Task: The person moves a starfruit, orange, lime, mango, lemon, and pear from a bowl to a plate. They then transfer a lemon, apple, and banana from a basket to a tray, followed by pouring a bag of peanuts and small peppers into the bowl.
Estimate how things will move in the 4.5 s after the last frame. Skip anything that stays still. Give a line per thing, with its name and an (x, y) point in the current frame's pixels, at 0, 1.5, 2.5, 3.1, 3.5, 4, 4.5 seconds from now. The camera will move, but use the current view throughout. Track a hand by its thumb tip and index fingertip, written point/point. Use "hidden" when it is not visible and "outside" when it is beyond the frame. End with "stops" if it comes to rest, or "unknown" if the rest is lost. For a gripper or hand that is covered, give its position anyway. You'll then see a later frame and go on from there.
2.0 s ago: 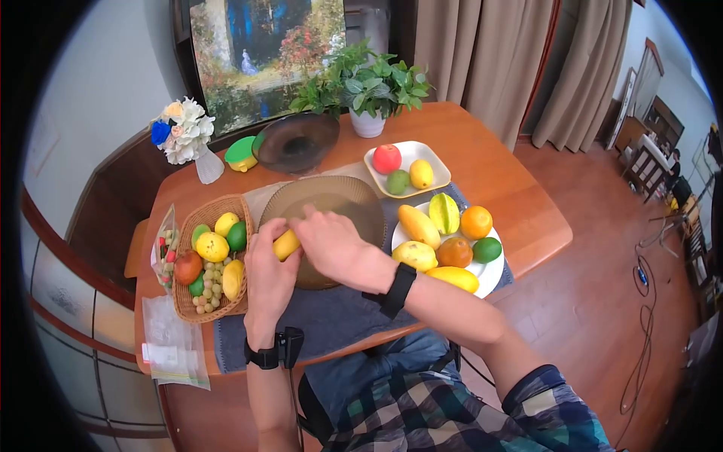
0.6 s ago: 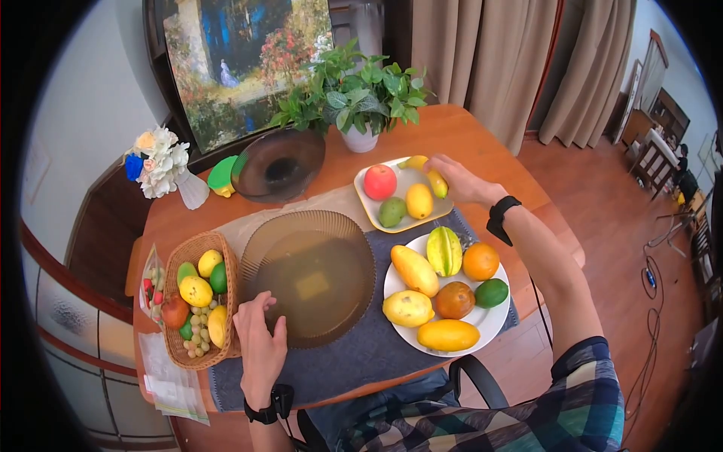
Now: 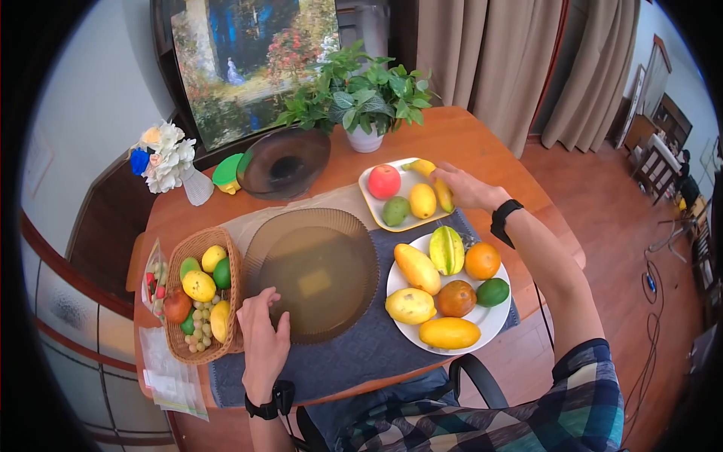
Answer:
speckled yellow lemon: (199, 286) (198, 285) (299, 291) (300, 298) (303, 296) (306, 293) (303, 290)
left hand: (283, 319)/(272, 289) (205, 306)/(204, 280) (302, 303)/(291, 279) (302, 309)/(298, 285) (304, 310)/(302, 285) (307, 311)/(304, 273) (304, 306)/(297, 274)
right hand: (451, 196)/(432, 182) (308, 304)/(304, 298) (316, 295)/(307, 262) (318, 306)/(315, 286) stops

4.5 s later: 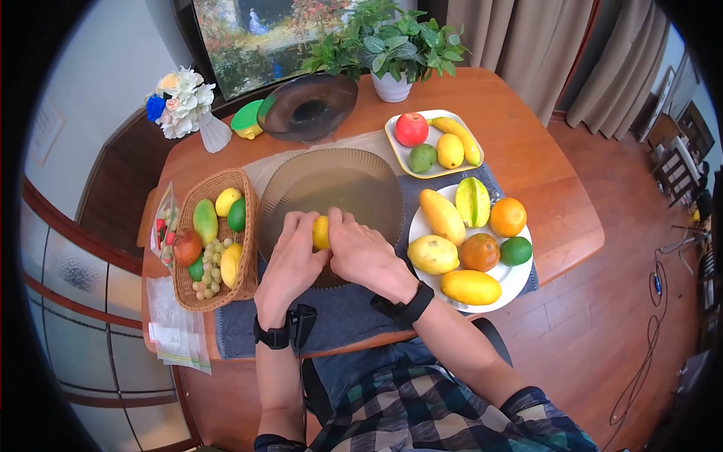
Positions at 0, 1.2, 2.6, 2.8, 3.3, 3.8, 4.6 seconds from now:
speckled yellow lemon: (322, 232) (324, 242) (317, 189) (364, 104) (438, 118) stops
left hand: (322, 249)/(316, 215) (316, 258)/(319, 225) (303, 246)/(292, 214) (304, 248)/(292, 216) (308, 251)/(299, 221) stops
right hand: (338, 248)/(337, 225) (339, 254)/(336, 228) (324, 214)/(337, 165) (363, 129)/(386, 96) (420, 116)/(447, 103) (426, 107)/(447, 108) (414, 89)/(438, 93)

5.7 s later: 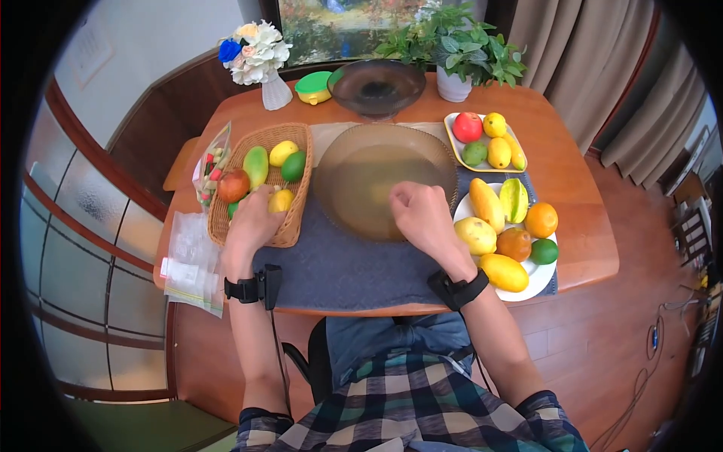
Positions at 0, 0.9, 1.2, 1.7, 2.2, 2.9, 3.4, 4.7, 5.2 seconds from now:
yellow mango: (279, 202) (377, 198) (384, 205) (386, 205) (381, 204) (384, 205) (379, 205) (378, 185) (386, 176)
left hand: (279, 209)/(272, 190) (373, 206)/(367, 183) (385, 212)/(386, 190) (379, 223)/(385, 189) (384, 213)/(378, 185) (373, 223)/(383, 185) (377, 224)/(378, 197) (379, 205)/(368, 171) (357, 187)/(348, 165)
right hand: (395, 198)/(392, 196) (400, 204)/(399, 175) (389, 214)/(390, 192) (393, 219)/(397, 197) (394, 216)/(387, 190) (391, 224)/(394, 196) (388, 219)/(390, 195) (391, 205)/(395, 179) (377, 197)/(401, 169)

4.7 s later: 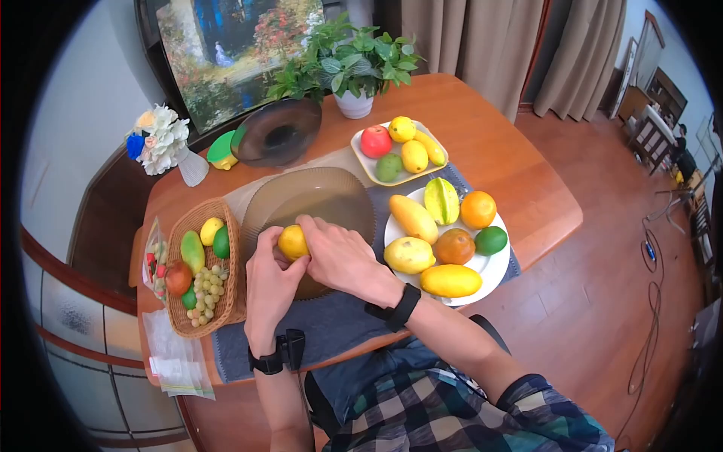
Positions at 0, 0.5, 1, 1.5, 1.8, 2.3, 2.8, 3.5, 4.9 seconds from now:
yellow mango: (294, 242) (298, 230) (312, 175) (384, 135) (384, 136) (383, 135) (385, 134) (391, 140) (391, 140)
left hand: (303, 260)/(281, 230) (276, 250)/(261, 231) (284, 260)/(270, 239) (288, 268)/(276, 246) (291, 269)/(280, 251) (290, 271)/(281, 254) unknown
right hand: (314, 255)/(309, 229) (298, 253)/(311, 217) (307, 203)/(330, 158) (384, 152)/(398, 123) (384, 154)/(393, 126) (383, 150)/(392, 127) (379, 149)/(397, 128) (305, 245)/(308, 241) (308, 259)/(314, 263)

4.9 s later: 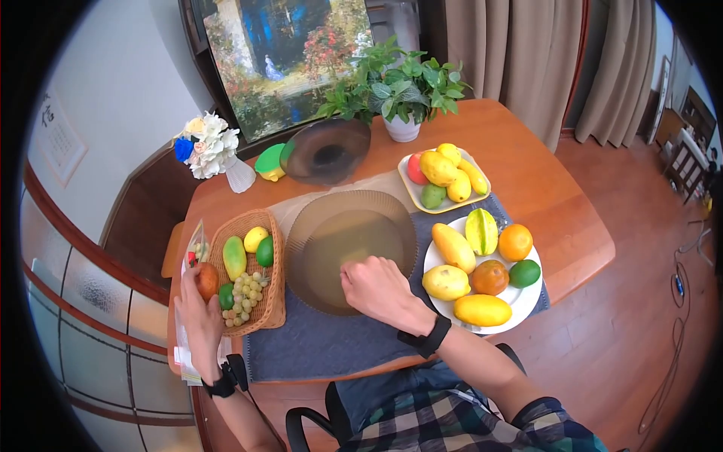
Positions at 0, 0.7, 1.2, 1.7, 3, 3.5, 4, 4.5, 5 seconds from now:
red pomegranate: (206, 281) (283, 275) (342, 267) (344, 270) (347, 268) (346, 271) (337, 273) (336, 264) (334, 258)
left hand: (212, 303)/(198, 269) (346, 280)/(344, 250) (344, 282)/(339, 252) (333, 287)/(337, 255) (345, 292)/(338, 256) (346, 287)/(335, 254) (333, 289)/(331, 257) (326, 282)/(326, 255) (311, 278)/(307, 255)
right hand: (349, 277)/(355, 281) (354, 278)/(353, 252) (354, 284)/(351, 258) (349, 287)/(350, 259) (357, 288)/(348, 246) (361, 283)/(357, 253) (351, 286)/(346, 256) (339, 284)/(347, 253) (333, 280)/(346, 238)

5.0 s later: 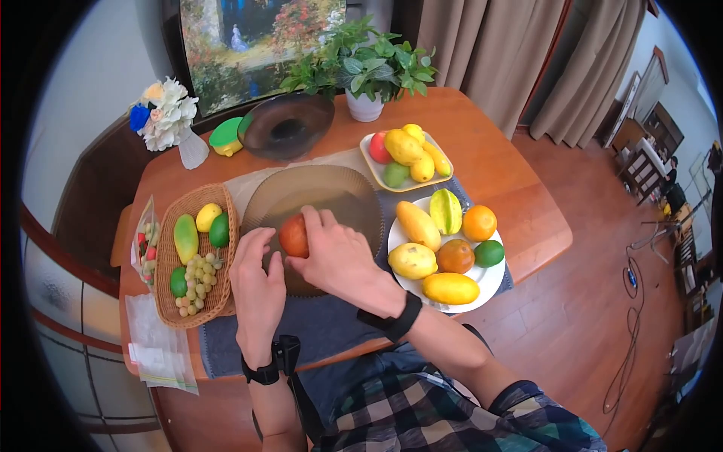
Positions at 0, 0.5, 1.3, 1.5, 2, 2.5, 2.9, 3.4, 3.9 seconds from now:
red pomegranate: (296, 235) (442, 197) (448, 219) stops
green lime: (179, 281) (179, 281) (179, 281) (179, 281) (179, 281) (179, 281) (178, 279) (181, 253) (306, 245)
left hand: (273, 257)/(269, 231) (274, 262)/(269, 238) (285, 260)/(281, 237) (285, 260)/(282, 238) (213, 266)/(209, 248) (178, 296)/(177, 269) (180, 294)/(173, 268) (192, 272)/(171, 234) (309, 258)/(301, 231)
right hand: (296, 258)/(311, 213) (437, 223)/(439, 174) (453, 242)/(451, 193) (447, 240)/(448, 188) (302, 260)/(299, 242) (307, 262)/(309, 255) (310, 264)/(312, 261) (310, 257)/(305, 245) (323, 259)/(316, 236)

